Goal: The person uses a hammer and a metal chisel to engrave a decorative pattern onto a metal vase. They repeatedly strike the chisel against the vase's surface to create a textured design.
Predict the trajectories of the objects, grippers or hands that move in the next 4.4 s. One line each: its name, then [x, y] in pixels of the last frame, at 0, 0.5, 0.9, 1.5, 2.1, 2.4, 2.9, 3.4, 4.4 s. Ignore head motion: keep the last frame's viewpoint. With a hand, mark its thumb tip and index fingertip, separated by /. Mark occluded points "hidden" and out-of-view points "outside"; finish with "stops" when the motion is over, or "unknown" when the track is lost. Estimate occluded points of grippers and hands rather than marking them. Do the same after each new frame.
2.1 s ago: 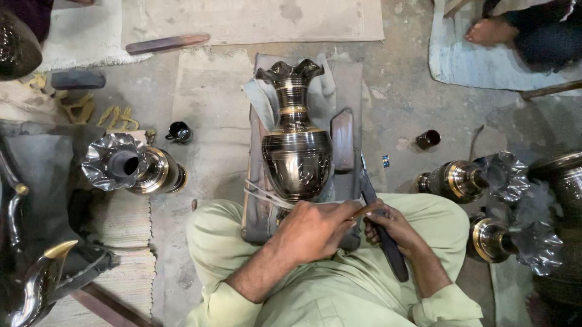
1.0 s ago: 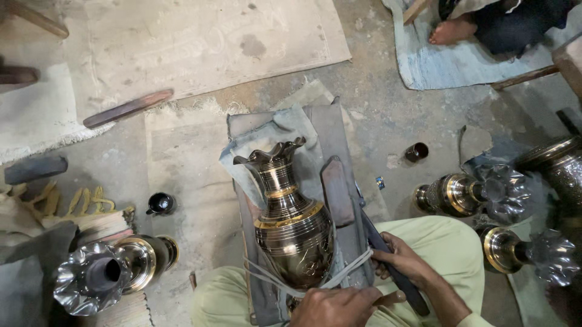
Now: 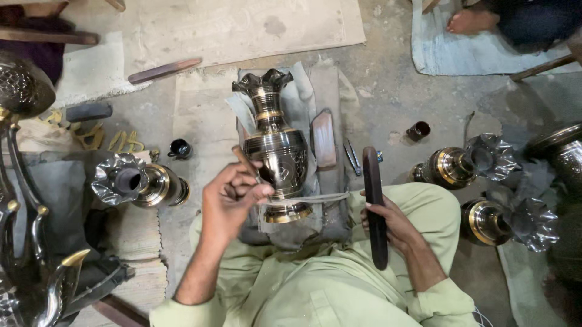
dark wooden hammer stick: [375, 207] [372, 187] [393, 150] [389, 179] [396, 130] [395, 113] [365, 59] [364, 118] [396, 146]
small chisel with brown handle: [248, 166] [299, 130] [318, 141] [320, 144] [311, 138] [295, 128] [273, 142] [288, 135] [300, 131]
left hand: [266, 187]/[260, 165] [299, 152]/[296, 127] [306, 159]/[312, 139] [311, 163]/[317, 143] [303, 158]/[305, 134] [296, 150]/[286, 131] [283, 153]/[267, 149] [290, 152]/[281, 124] [300, 151]/[298, 128]
right hand: [369, 207]/[363, 197] [368, 197]/[356, 181] [392, 166]/[397, 139] [389, 191]/[384, 167] [395, 149]/[400, 124] [392, 127]/[387, 101] [355, 78]/[353, 38] [366, 138]/[364, 114] [396, 160]/[401, 143]

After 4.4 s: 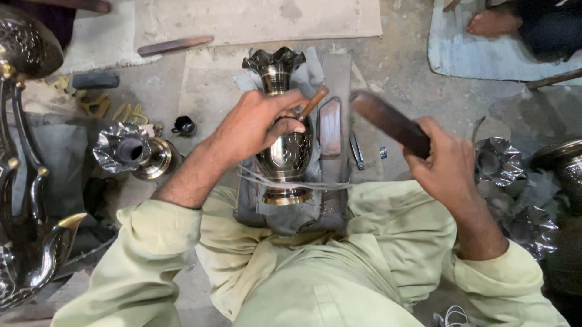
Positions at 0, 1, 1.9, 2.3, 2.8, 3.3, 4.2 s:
dark wooden hammer stick: [406, 134] [363, 40] [402, 104] [428, 127] [396, 89] [337, 48] [408, 100]
small chisel with brown handle: [309, 107] [282, 105] [305, 120] [316, 134] [286, 117] [259, 117] [300, 131]
left hand: [308, 128]/[308, 104] [285, 126]/[274, 111] [296, 140]/[299, 122] [302, 146]/[313, 129] [281, 131]/[281, 114] [275, 132]/[261, 123] [274, 145]/[294, 131]
right hand: [404, 148]/[411, 131] [372, 64]/[370, 31] [412, 127]/[412, 96] [407, 137]/[426, 125] [396, 102]/[387, 76] [345, 71]/[330, 35] [408, 118]/[416, 92]

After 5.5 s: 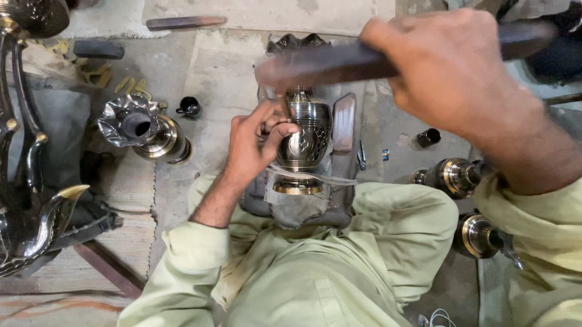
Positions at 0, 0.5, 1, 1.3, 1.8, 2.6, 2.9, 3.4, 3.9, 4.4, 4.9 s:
dark wooden hammer stick: [396, 57] [351, 41] [361, 60] [379, 70] [434, 87] [398, 57] [320, 46] [335, 50] [390, 60] [426, 89] [433, 114]
small chisel with brown handle: [285, 107] [266, 119] [244, 107] [281, 116] [304, 125] [276, 116] [260, 121] [248, 127] [278, 127] [300, 130] [314, 140]
left hand: [289, 126]/[286, 108] [285, 128]/[273, 123] [274, 120]/[260, 108] [292, 132]/[284, 117] [295, 138]/[305, 116] [284, 129]/[281, 114] [280, 132]/[267, 125] [274, 135]/[262, 127] [287, 137]/[278, 125] [289, 140]/[303, 120] [283, 153]/[306, 133]
right hand: [395, 72]/[377, 46] [350, 53]/[320, 29] [364, 79]/[344, 48] [386, 86]/[376, 56] [425, 103]/[408, 69] [398, 73]/[373, 51] [325, 54]/[301, 37] [328, 67]/[292, 46] [382, 72]/[351, 48] [421, 103]/[405, 71] [422, 124]/[427, 97]

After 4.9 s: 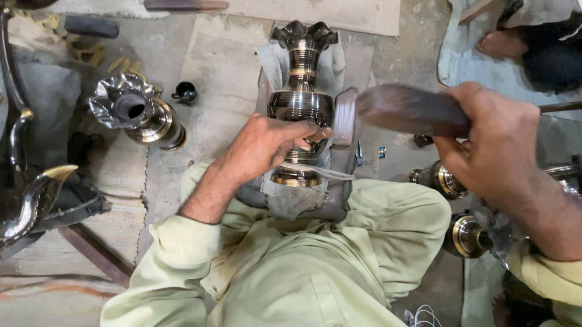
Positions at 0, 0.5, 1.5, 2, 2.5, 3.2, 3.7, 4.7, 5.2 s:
dark wooden hammer stick: [441, 114] [381, 68] [361, 53] [346, 91] [381, 172] [376, 190] [415, 175] [410, 144] [427, 137]
small chisel with brown handle: [317, 136] [268, 112] [262, 126] [257, 153] [364, 172] [348, 130] [349, 140] [305, 118] [335, 131]
left hand: [285, 148]/[310, 129] [282, 127]/[277, 112] [279, 135]/[265, 131] [281, 155]/[270, 149] [335, 189]/[352, 170] [338, 144]/[354, 121] [320, 143]/[347, 134] [312, 133]/[303, 122] [325, 144]/[330, 128]
right hand: [430, 124]/[437, 96] [385, 77]/[383, 47] [322, 73]/[307, 54] [342, 122]/[350, 81] [378, 178]/[369, 171] [365, 202]/[364, 185] [407, 189]/[425, 168] [409, 155]/[423, 132] [428, 151]/[436, 119]

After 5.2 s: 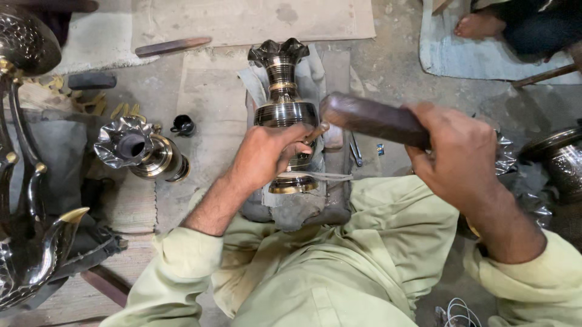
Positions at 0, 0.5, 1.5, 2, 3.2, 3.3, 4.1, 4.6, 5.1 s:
dark wooden hammer stick: [400, 125] [416, 155] [431, 159] [415, 145] [400, 105] [417, 114] [398, 151] [412, 148] [403, 145]
small chisel with brown handle: [314, 134] [326, 148] [340, 137] [332, 136] [297, 133] [311, 130] [301, 101] [340, 125] [339, 126]
left hand: [307, 148]/[308, 133] [300, 155]/[322, 143] [319, 147]/[332, 130] [309, 147]/[328, 130] [305, 142]/[301, 132] [308, 141]/[306, 127] [307, 129]/[305, 101] [323, 143]/[337, 120] [320, 141]/[331, 121]
right hand: [405, 139]/[404, 106] [412, 166]/[424, 146] [395, 165]/[411, 151] [405, 162]/[414, 140] [401, 113]/[392, 87] [409, 123]/[404, 95] [402, 170]/[406, 147] [387, 161]/[400, 153] [399, 154]/[412, 131]

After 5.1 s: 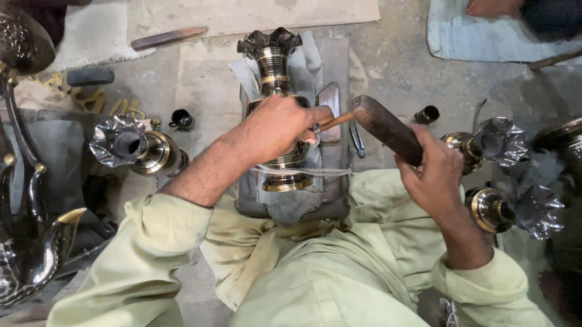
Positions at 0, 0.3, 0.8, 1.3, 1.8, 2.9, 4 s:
dark wooden hammer stick: [400, 140] [406, 112] [390, 85] [392, 88] [398, 95] [407, 125] [397, 78]
small chisel with brown handle: [332, 123] [321, 116] [288, 120] [281, 128] [306, 119] [328, 115] [287, 113]
left hand: [313, 138]/[324, 117] [305, 135]/[314, 112] [296, 134]/[288, 116] [296, 132]/[279, 127] [304, 133]/[298, 115] [314, 135]/[324, 113] [288, 129]/[281, 118]
right hand: [396, 150]/[409, 126] [403, 131]/[412, 112] [402, 103]/[405, 80] [392, 90]/[392, 67] [403, 109]/[404, 80] [401, 147]/[410, 124] [390, 93]/[381, 60]

